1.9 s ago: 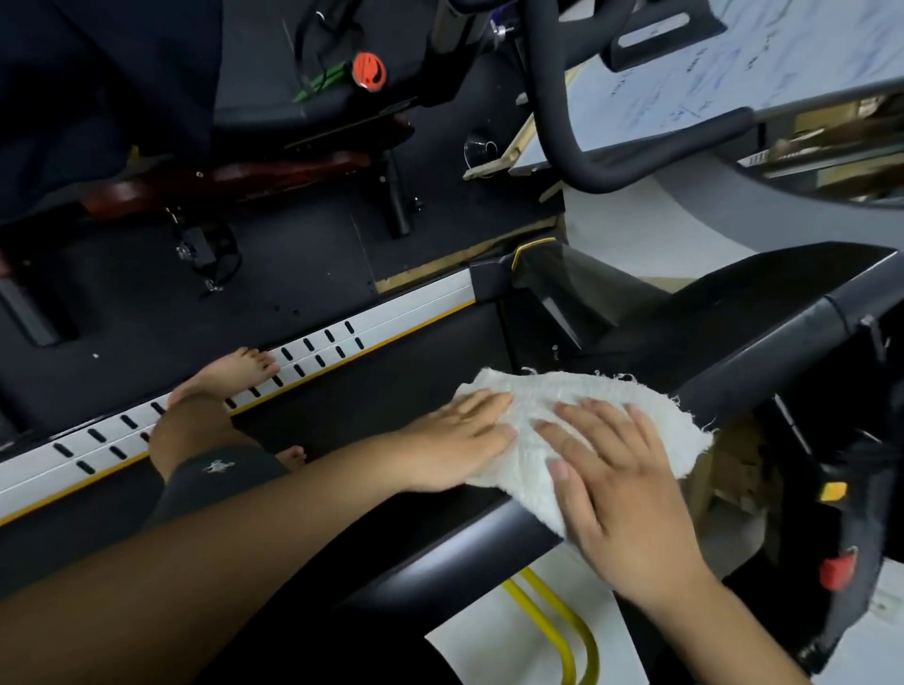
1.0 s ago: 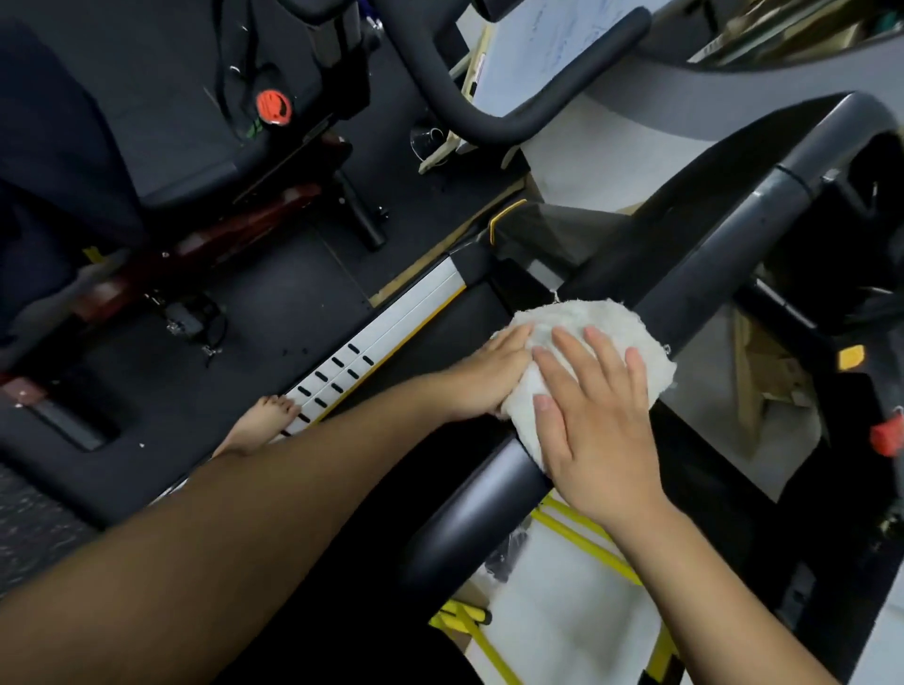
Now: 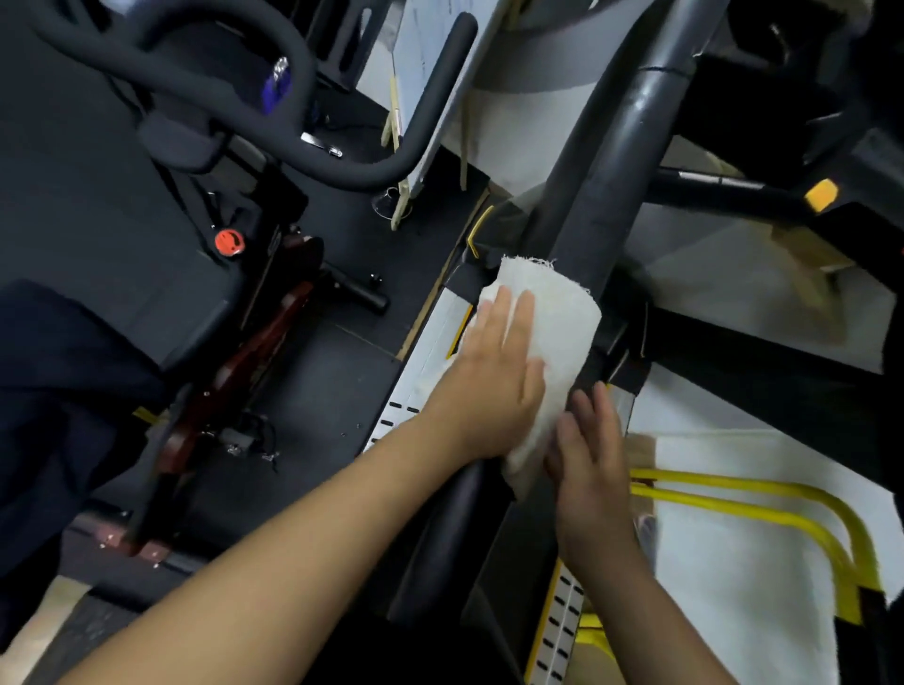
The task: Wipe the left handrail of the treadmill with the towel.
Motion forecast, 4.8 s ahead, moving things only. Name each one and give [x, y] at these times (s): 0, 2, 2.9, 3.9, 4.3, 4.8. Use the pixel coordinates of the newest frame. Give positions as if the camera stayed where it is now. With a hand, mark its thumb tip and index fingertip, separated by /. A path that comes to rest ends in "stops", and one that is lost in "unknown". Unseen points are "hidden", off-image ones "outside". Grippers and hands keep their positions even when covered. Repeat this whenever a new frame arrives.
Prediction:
white towel: [540, 346] [586, 308] [568, 338] [568, 326] [580, 305] [585, 291]
left hand: [533, 360]/[519, 300] [588, 347]/[615, 287] [570, 397]/[598, 329] [563, 358]/[585, 321] [578, 339]/[610, 287] [567, 305]/[580, 275]
right hand: [554, 410]/[576, 374] [607, 359]/[550, 322] [572, 385]/[543, 348] [555, 383]/[537, 363] [578, 343]/[553, 320] [570, 307]/[613, 284]

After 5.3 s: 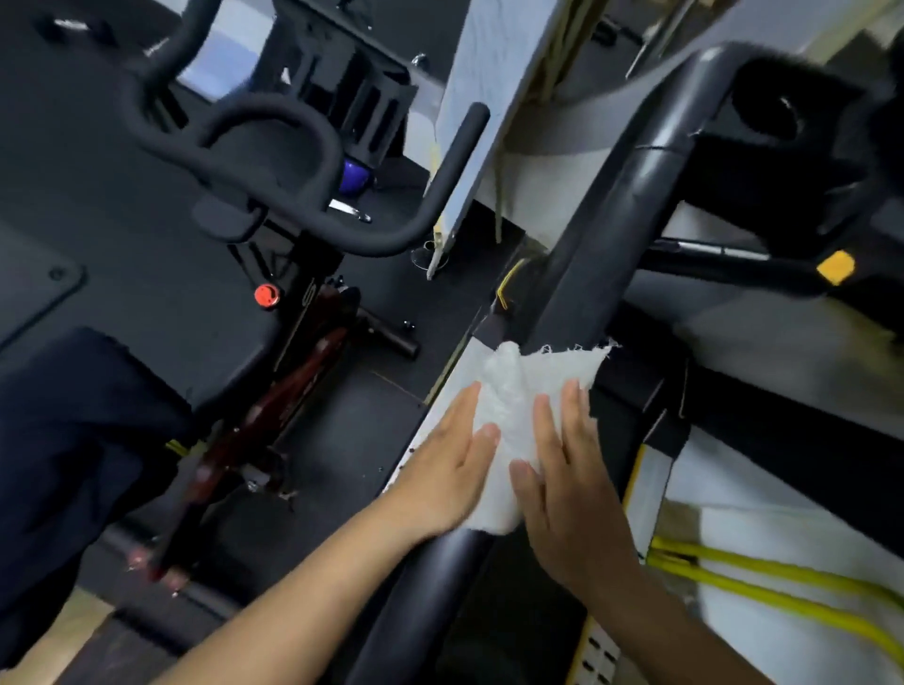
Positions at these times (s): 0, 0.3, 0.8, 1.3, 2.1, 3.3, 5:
white towel: [516, 417] [536, 362] [512, 340] [524, 331] [520, 383] [531, 405] [595, 338]
left hand: [493, 422]/[482, 378] [489, 365]/[494, 357] [481, 391]/[496, 414] [478, 347]/[502, 367] [521, 404]/[520, 353] [524, 503]/[536, 416] [593, 374]/[625, 314]
right hand: [519, 456]/[540, 396] [500, 391]/[520, 345] [459, 379]/[468, 380] [478, 378]/[484, 372] [546, 458]/[553, 404] [536, 422]/[522, 404] [573, 390]/[533, 373]

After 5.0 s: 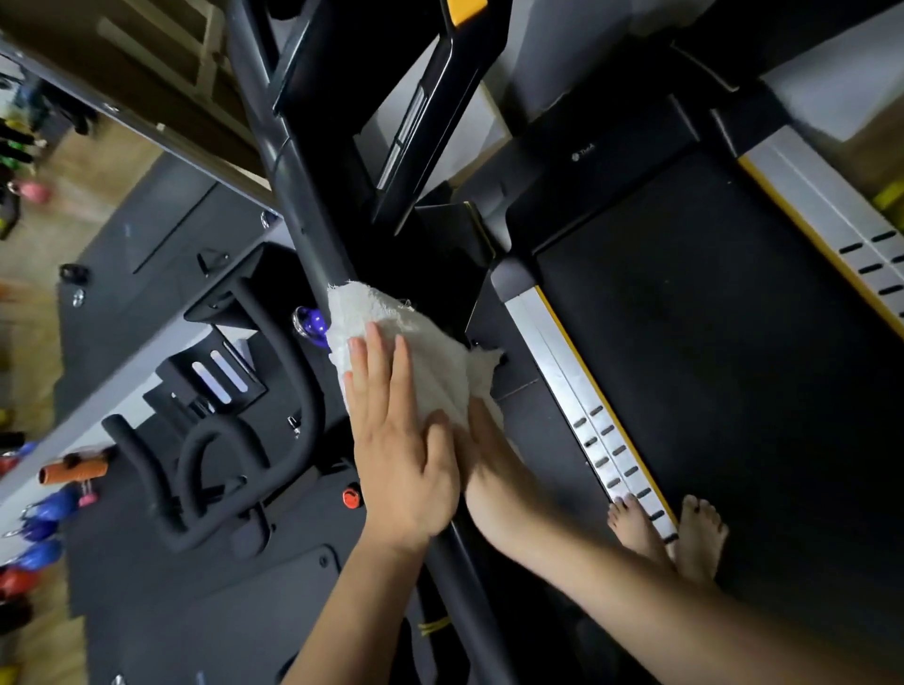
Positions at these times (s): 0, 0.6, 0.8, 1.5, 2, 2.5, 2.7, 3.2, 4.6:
white towel: [412, 367] [408, 366] [391, 349] [372, 341] [344, 346] [335, 352] [359, 415] [372, 417] [385, 434]
left hand: [427, 416]/[393, 334] [418, 419]/[397, 339] [403, 402]/[380, 336] [396, 394]/[360, 339] [377, 398]/[345, 348] [345, 381]/[325, 350] [366, 463]/[357, 414] [394, 447]/[392, 413] [369, 441]/[366, 396]
right hand: [445, 431]/[446, 414] [435, 415]/[439, 370] [418, 388]/[413, 347] [433, 373]/[429, 358] [391, 357]/[374, 333] [344, 358]/[319, 322] [388, 418]/[357, 397] [355, 447]/[354, 419] [402, 460]/[364, 408]

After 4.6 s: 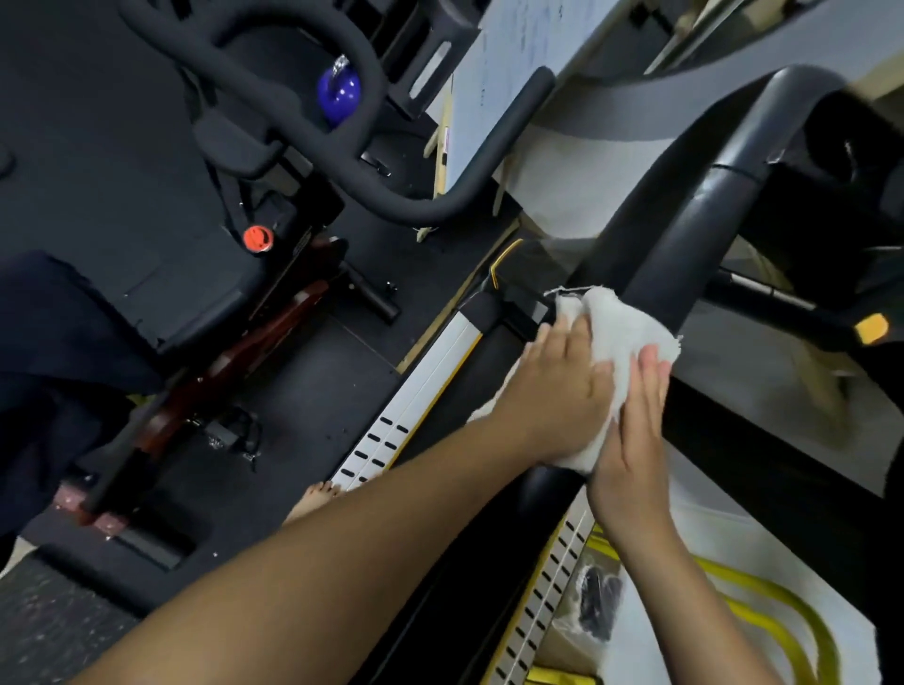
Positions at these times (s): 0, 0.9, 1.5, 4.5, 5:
white towel: [600, 367] [627, 361] [628, 346] [668, 309] [633, 310]
left hand: [602, 360]/[578, 315] [629, 388]/[640, 335] [641, 410]/[671, 357] [697, 358]/[683, 301] [621, 366]/[656, 313]
right hand: [615, 405]/[642, 352] [643, 383]/[627, 362] [627, 406]/[587, 389] [663, 314]/[671, 294] [622, 323]/[633, 314]

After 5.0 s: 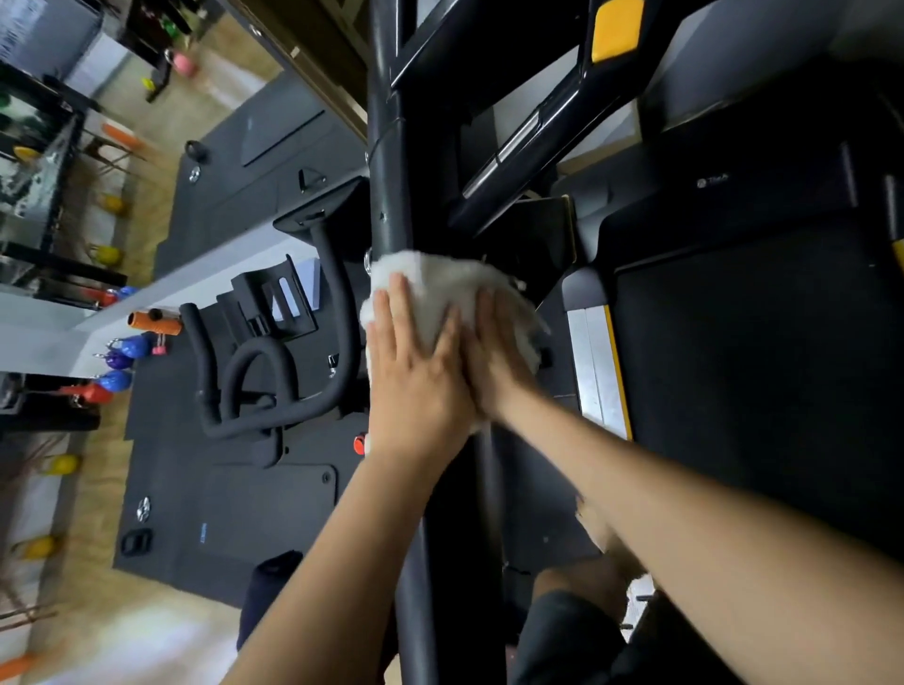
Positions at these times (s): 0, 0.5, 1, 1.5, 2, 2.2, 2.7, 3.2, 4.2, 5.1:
white towel: [441, 318] [442, 391] [440, 430] [415, 412] [387, 394] [381, 407] [374, 398] [400, 382] [405, 338] [388, 366]
left hand: [470, 372]/[442, 308] [462, 440]/[461, 388] [459, 503]/[440, 432] [456, 477]/[411, 407] [415, 415]/[378, 364] [382, 471]/[360, 425] [461, 523]/[396, 471] [480, 543]/[413, 473] [409, 508]/[400, 444] [407, 506]/[393, 444]
right hand: [457, 328]/[487, 288] [467, 427]/[482, 385] [458, 455]/[481, 406] [451, 405]/[433, 345] [411, 432]/[372, 407] [392, 448]/[370, 414] [375, 422]/[381, 402] [384, 424]/[414, 405] [399, 387]/[423, 362] [394, 432]/[426, 407]

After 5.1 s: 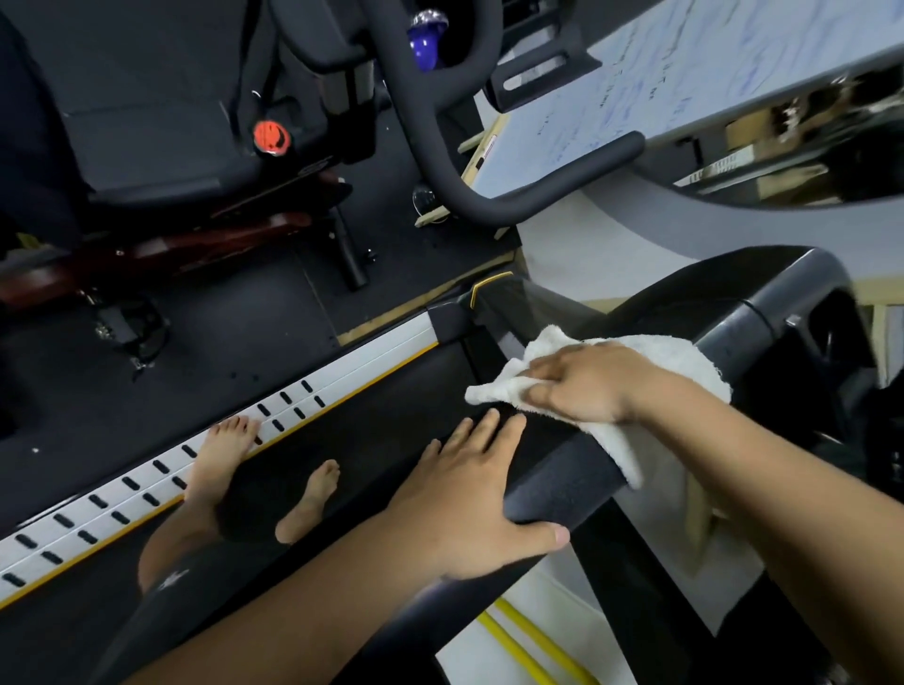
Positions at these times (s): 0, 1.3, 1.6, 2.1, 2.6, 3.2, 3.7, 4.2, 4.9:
white towel: [607, 381] [613, 402] [694, 357] [723, 370] [733, 369] [652, 428] [701, 460] [662, 415] [702, 405]
left hand: [565, 524]/[524, 402] [569, 533]/[547, 414] [589, 511]/[592, 403] [603, 519]/[619, 417] [605, 507]/[647, 409] [600, 510]/[655, 423] [769, 438]/[743, 402] [616, 368]/[640, 322] [667, 399]/[644, 383]
right hand: [520, 385]/[514, 378] [588, 441]/[561, 412] [675, 341]/[645, 334] [727, 363]/[714, 333] [757, 354]/[740, 326] [652, 427]/[637, 404] [680, 477]/[692, 424] [667, 468]/[688, 420] [700, 418]/[679, 374]

